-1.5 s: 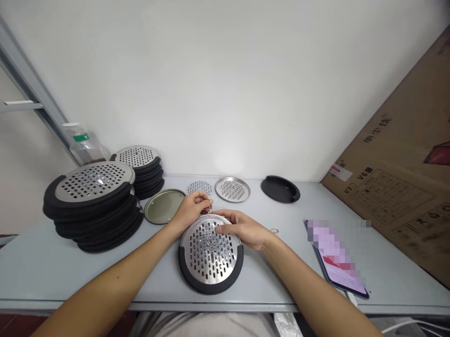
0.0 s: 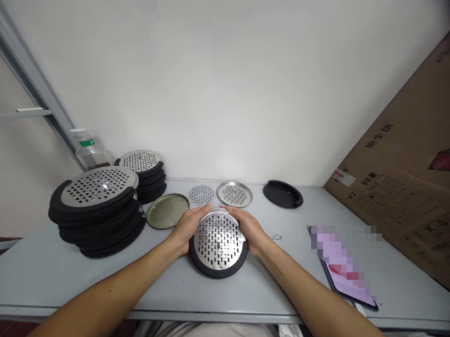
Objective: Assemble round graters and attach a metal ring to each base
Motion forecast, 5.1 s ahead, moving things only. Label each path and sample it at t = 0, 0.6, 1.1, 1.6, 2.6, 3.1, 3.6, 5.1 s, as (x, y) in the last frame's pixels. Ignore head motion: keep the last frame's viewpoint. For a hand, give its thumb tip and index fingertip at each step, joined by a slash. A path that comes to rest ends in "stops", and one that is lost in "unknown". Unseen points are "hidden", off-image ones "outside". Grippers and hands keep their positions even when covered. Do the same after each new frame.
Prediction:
assembled round grater with black base and ring: (219, 242) (215, 233) (218, 243) (223, 247) (236, 212) (228, 210) (210, 214) (173, 219)
beige round metal tray: (168, 211) (168, 211) (168, 211) (166, 211) (209, 240) (235, 284) (236, 289) (235, 288)
left hand: (213, 207)/(216, 213) (209, 204)/(209, 207) (215, 211)/(216, 214) (192, 214)/(194, 203) (216, 267)/(223, 216) outside/(251, 262) (238, 264)/(241, 226) (196, 226)/(197, 207)
right hand: (227, 208)/(221, 207) (229, 205)/(220, 211) (225, 212)/(220, 206) (229, 218)/(225, 214) (249, 198)/(247, 195) (243, 197)/(241, 196) (225, 203)/(224, 198) (232, 250)/(233, 247)

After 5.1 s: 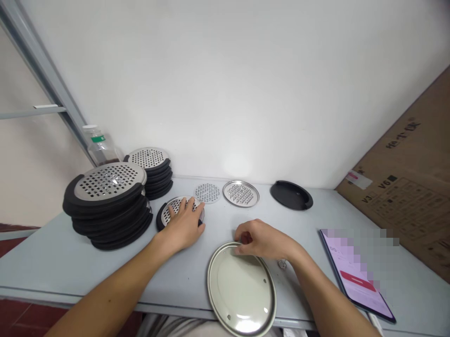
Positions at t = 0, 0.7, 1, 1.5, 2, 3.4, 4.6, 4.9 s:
assembled round grater with black base and ring: (179, 215) (177, 204) stops
beige round metal tray: (242, 288) (235, 264) (235, 265) (235, 263) (232, 255) stops
thin perforated metal disc: (207, 193) (207, 193) (209, 193) (213, 197) (214, 199) (232, 239) (236, 250) (238, 251)
left hand: (202, 223)/(203, 205) (207, 206)/(209, 201) (210, 207)/(213, 201) (210, 208)/(212, 203) (211, 208)/(212, 208) (224, 248)/(227, 252) (226, 270)/(244, 261) (228, 269)/(246, 261)
right hand: (238, 250)/(239, 246) (245, 225)/(243, 229) (248, 234)/(243, 235) (247, 231)/(241, 229) (244, 224)/(241, 221) (249, 207)/(247, 209) (244, 225)/(240, 222) (244, 226)/(240, 222)

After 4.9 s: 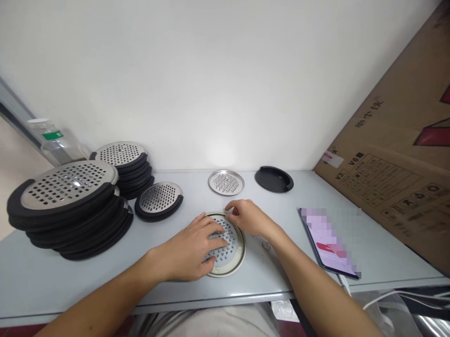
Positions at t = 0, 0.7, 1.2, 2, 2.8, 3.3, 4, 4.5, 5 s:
beige round metal tray: (219, 244) (219, 246) (213, 235) (211, 236) (211, 237) (210, 238) (209, 240) (209, 238) (207, 235)
thin perforated metal disc: (218, 242) (219, 245) (212, 235) (209, 236) (209, 237) (207, 238) stops
shiny perforated grater lid: (226, 183) (226, 183) (226, 183) (226, 183) (226, 183) (226, 183) (225, 184) (232, 185) (226, 221)
left hand: (214, 260)/(231, 248) (218, 266)/(234, 252) (199, 222)/(212, 211) (201, 213)/(209, 212) (201, 213)/(209, 216) (197, 214)/(205, 219) (199, 252)/(206, 202) (191, 266)/(204, 210) (193, 259)/(204, 198)
right hand: (229, 215)/(225, 212) (232, 215)/(225, 212) (236, 218)/(228, 210) (216, 217)/(210, 215) (224, 218)/(209, 216) (222, 217)/(211, 218) (230, 196)/(226, 198) (253, 176)/(249, 178) (234, 195)/(234, 197)

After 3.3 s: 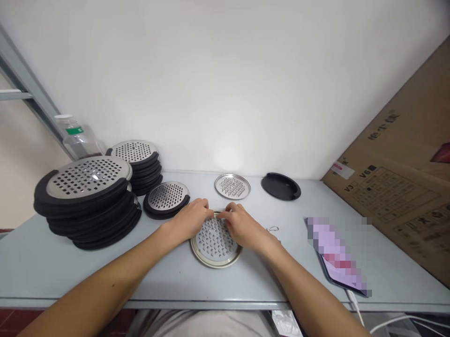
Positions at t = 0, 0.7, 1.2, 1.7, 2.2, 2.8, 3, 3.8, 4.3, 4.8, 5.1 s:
shiny perforated grater lid: (232, 186) (232, 187) (240, 188) (231, 224) (220, 228) (218, 232) (217, 233) stops
left hand: (203, 215)/(211, 221) (205, 252)/(214, 204) (196, 266)/(210, 211) (199, 259)/(211, 199) (199, 258)/(210, 200) (199, 258)/(213, 210) (197, 260)/(214, 210) (207, 269)/(217, 216) (206, 267)/(215, 211) stops
right hand: (228, 220)/(216, 220) (236, 199)/(233, 202) (262, 181)/(258, 183) (241, 199)/(241, 200) (228, 203)/(227, 204) (229, 261)/(222, 207) (226, 274)/(221, 210) (228, 269)/(223, 217) (230, 269)/(225, 212) stops

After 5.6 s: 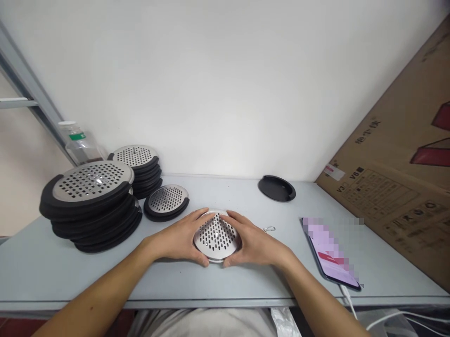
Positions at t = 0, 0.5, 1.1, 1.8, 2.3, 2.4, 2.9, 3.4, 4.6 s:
shiny perforated grater lid: (217, 237) (217, 235) (217, 235) (217, 235) (217, 235) (217, 235) (217, 235) (225, 234) (239, 208)
black round plastic base: (276, 188) (276, 188) (276, 188) (281, 186) (269, 189) (262, 188) (213, 236) (207, 228) (210, 210)
right hand: (228, 267)/(223, 214) (235, 203)/(236, 194) (252, 194)/(258, 192) (266, 184)/(270, 182) (281, 186)/(281, 186) (275, 183)/(272, 185) (218, 209)/(213, 201) (228, 256)/(226, 198) (238, 226)/(240, 194)

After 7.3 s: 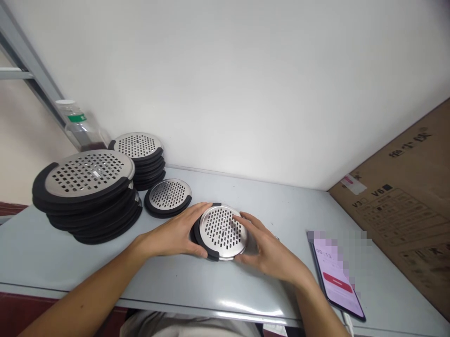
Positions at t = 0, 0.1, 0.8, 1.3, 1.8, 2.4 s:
left hand: (206, 259)/(213, 203) (206, 259)/(214, 204) (207, 258)/(213, 205) (208, 258)/(214, 205) (209, 259)/(217, 207) (206, 265)/(216, 218)
right hand: (240, 257)/(236, 217) (240, 257)/(236, 217) (240, 254)/(236, 214) (239, 254)/(236, 214) (236, 254)/(234, 213) (268, 229)/(266, 209)

